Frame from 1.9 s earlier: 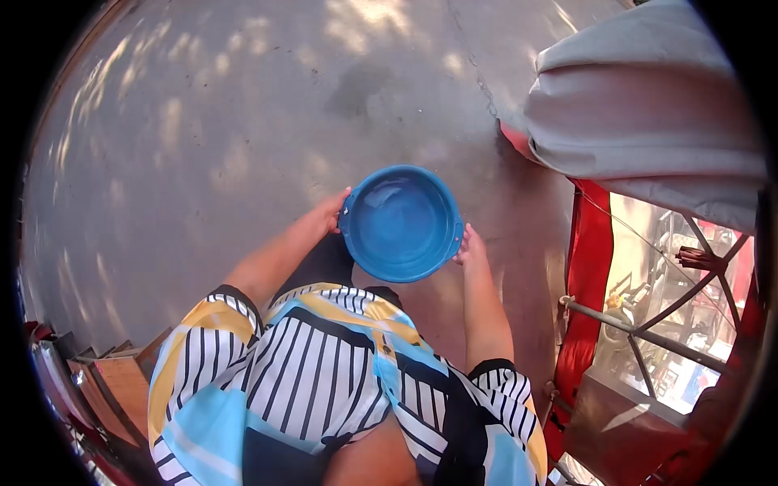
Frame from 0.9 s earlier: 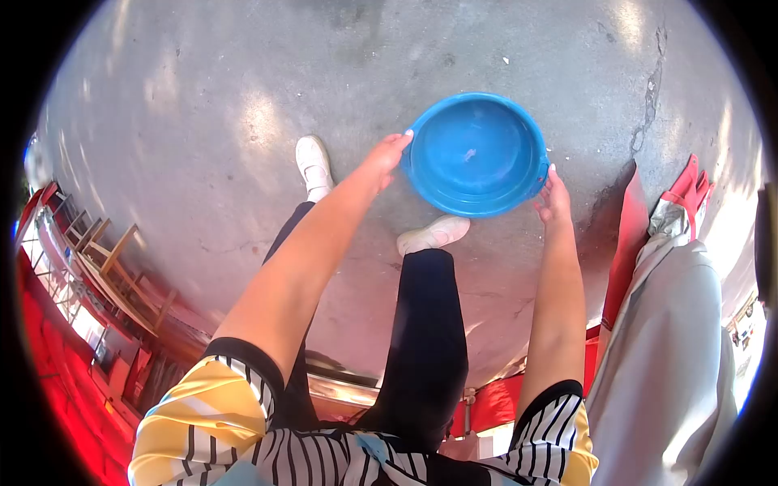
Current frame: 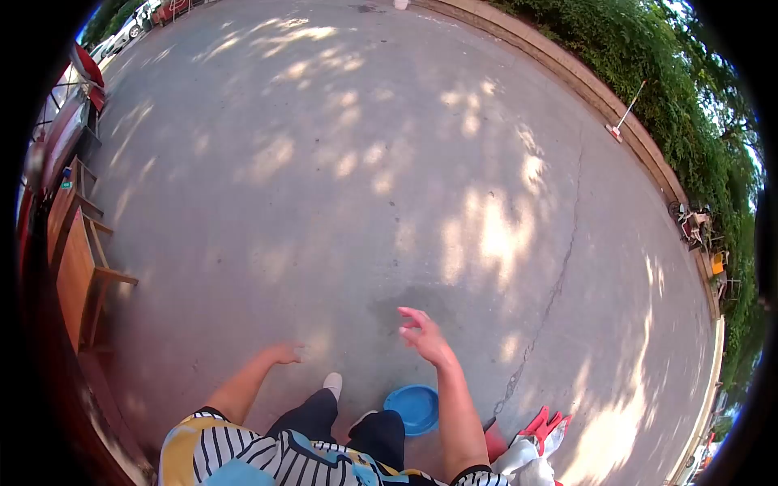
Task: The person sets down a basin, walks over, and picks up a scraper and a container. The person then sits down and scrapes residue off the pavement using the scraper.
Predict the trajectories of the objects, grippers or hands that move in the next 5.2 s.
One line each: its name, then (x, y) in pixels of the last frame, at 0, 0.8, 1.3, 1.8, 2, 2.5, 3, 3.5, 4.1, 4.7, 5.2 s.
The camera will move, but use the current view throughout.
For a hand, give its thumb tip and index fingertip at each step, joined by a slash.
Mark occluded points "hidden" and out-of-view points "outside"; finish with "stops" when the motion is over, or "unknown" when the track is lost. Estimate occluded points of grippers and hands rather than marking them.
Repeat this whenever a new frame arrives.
left hand: (301, 360)/(302, 346) (237, 271)/(236, 275) (371, 73)/(368, 75) unknown

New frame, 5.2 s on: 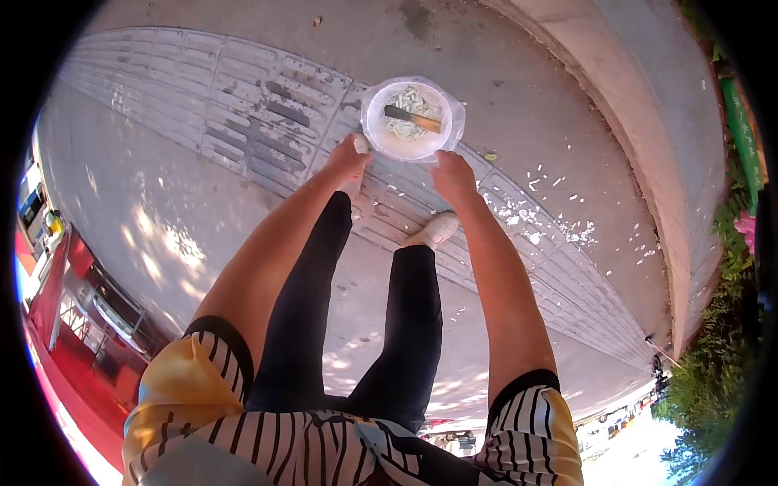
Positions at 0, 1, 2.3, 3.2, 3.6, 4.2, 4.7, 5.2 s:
white container lined with clear plastic: (410, 119) (464, 188) (619, 234) (637, 227) (633, 225) (631, 220) (625, 209) (613, 179)
wooden-handled metal scraper: (412, 118) (508, 255) (719, 259) (725, 251) (720, 270) (728, 248) (729, 233) (721, 196)
left hand: (370, 159)/(354, 137) (433, 184)/(433, 170) (634, 253)/(625, 242) (655, 245)/(646, 237) (646, 244)/(638, 238) (646, 239)/(636, 231) (639, 228)/(628, 220) (631, 200)/(617, 193)
right hand: (432, 166)/(440, 158) (514, 285)/(519, 261) (717, 271)/(720, 262) (723, 257)/(727, 252) (720, 276)/(727, 272) (724, 262)/(732, 256) (728, 251)/(737, 239) (724, 214)/(731, 202)

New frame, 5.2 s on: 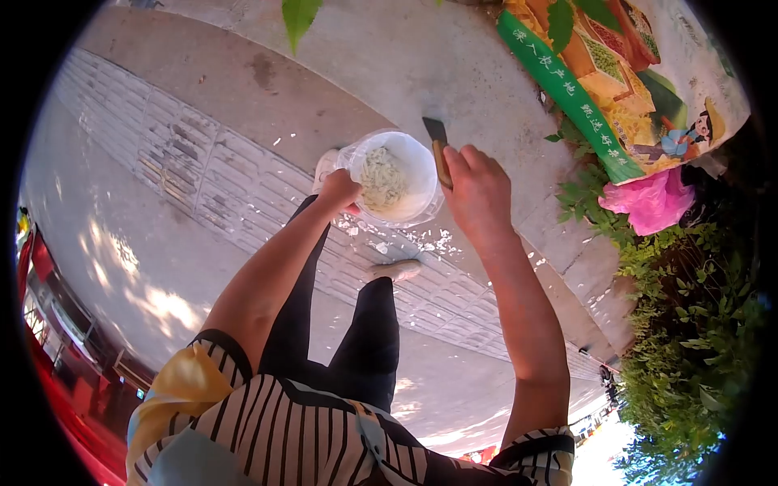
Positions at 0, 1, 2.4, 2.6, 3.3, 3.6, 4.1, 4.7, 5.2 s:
white container lined with clear plastic: (393, 177) (495, 261) (496, 317) (515, 332) (562, 338) (569, 329) (579, 334) (586, 342) (588, 342)
wooden-handled metal scraper: (439, 149) (560, 276) (495, 394) (516, 399) (605, 357) (616, 337) (609, 349) (617, 354) (611, 362)
left hand: (361, 188)/(354, 186) (472, 261)/(466, 256) (488, 319)/(484, 308) (506, 334)/(504, 324) (560, 337)/(556, 332) (565, 332)/(561, 327) (575, 338)/(572, 333) (583, 343)/(581, 339) (583, 346)/(580, 343)
right hand: (449, 169)/(451, 149) (556, 286)/(561, 281) (489, 398)/(497, 394) (511, 402)/(518, 399) (602, 359)/(606, 356) (611, 340)/(615, 336) (605, 351)/(607, 351) (614, 356)/(617, 354) (608, 365)/(611, 362)

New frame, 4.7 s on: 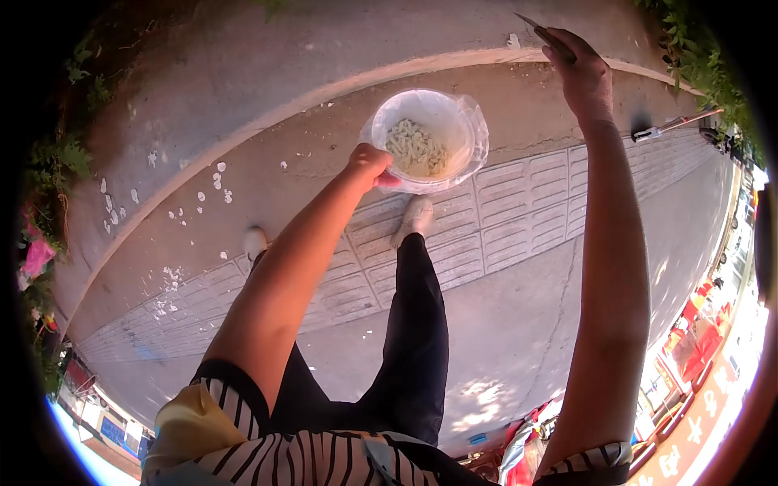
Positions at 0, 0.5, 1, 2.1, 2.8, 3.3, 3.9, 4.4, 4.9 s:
white container lined with clear plastic: (425, 140) (442, 131) (223, 223) (180, 231) (152, 251) (147, 254) stops
wooden-handled metal scraper: (545, 36) (508, 81) (113, 188) (102, 229) (96, 269) (96, 279) (89, 257) (73, 277) (88, 250)
left hand: (388, 161)/(387, 158) (411, 163)/(409, 163) (223, 257)/(228, 256) (183, 262)/(191, 260) (155, 274)/(162, 273) (151, 276)/(158, 276) (151, 278)/(158, 278) stops
right hand: (544, 55)/(549, 38) (517, 111)/(517, 81) (123, 197)/(113, 182) (111, 242)/(99, 230) (96, 270)/(90, 257) (96, 282)/(90, 269) (97, 272)/(89, 260) (80, 280)/(73, 278) (95, 263)/(88, 251)

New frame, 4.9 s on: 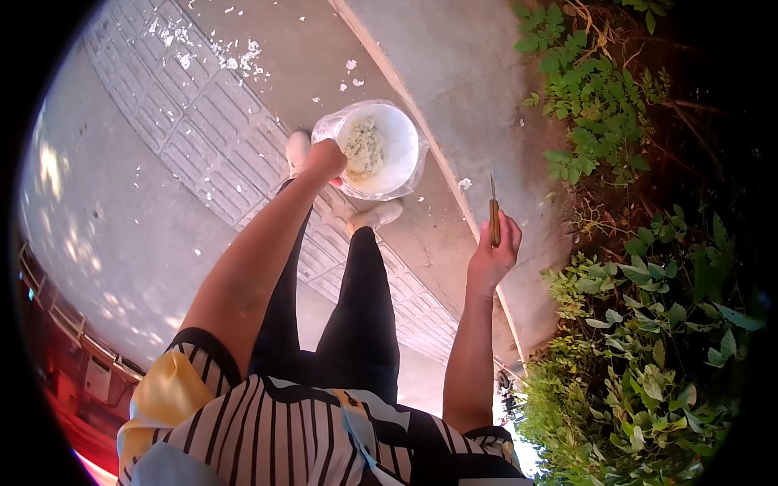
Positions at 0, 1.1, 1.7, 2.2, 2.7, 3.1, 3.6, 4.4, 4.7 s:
white container lined with clear plastic: (374, 148) (380, 162) (372, 162) (381, 158) (361, 158) (236, 181) (128, 206) (61, 191) hidden
wooden-handled metal scraper: (494, 209) (541, 177) (483, 185) (484, 180) (467, 181) (389, 192) (238, 120) hidden hidden
left hand: (336, 155)/(333, 157) (343, 169)/(337, 169) (335, 169)/(331, 170) (343, 166)/(342, 169) (316, 176)/(316, 179) (208, 235)/(212, 234) (121, 255)/(123, 245) (50, 221)/(56, 213) unknown
right hand: (478, 226)/(493, 211) (533, 183)/(543, 172) (484, 194)/(498, 176) (477, 197)/(490, 183) (459, 205)/(473, 186) (393, 212)/(398, 188) (231, 131)/(238, 114) unknown

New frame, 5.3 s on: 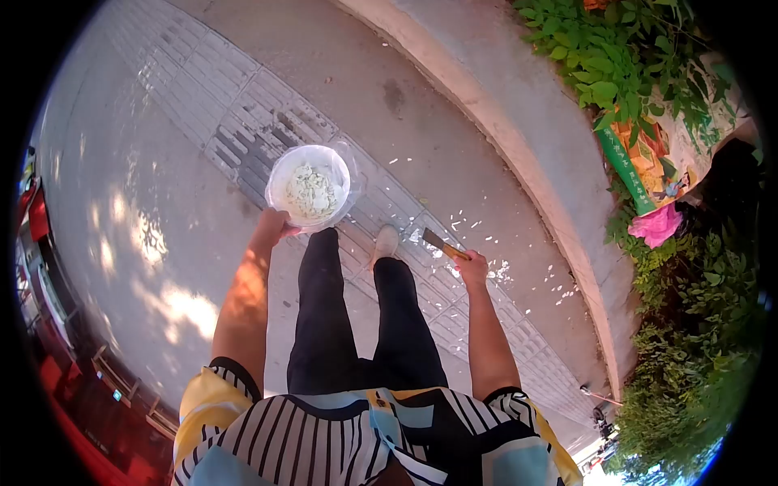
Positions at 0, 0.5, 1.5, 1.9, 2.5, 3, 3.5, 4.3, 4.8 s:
white container lined with clear plastic: (311, 186) (409, 159) (458, 170) stops
wooden-handled metal scraper: (445, 245) (404, 256) (410, 349) (401, 366) (388, 388) (374, 264) (368, 257) (371, 254) (360, 240)
left hand: (288, 217)/(292, 216) (387, 159)/(386, 155) (325, 291)/(336, 278) (277, 399)/(275, 393) (239, 374)/(243, 382) (335, 246)/(337, 241) (348, 249)/(347, 247) (344, 242)/(342, 240) (343, 232)/(342, 230)
right hand: (454, 259)/(457, 258) (405, 273)/(401, 274) (400, 358)/(405, 357) (364, 433)/(364, 422) (383, 407)/(379, 402) (379, 272)/(384, 270) (374, 265)/(377, 262) (369, 259)/(372, 258) (364, 247)/(368, 246)

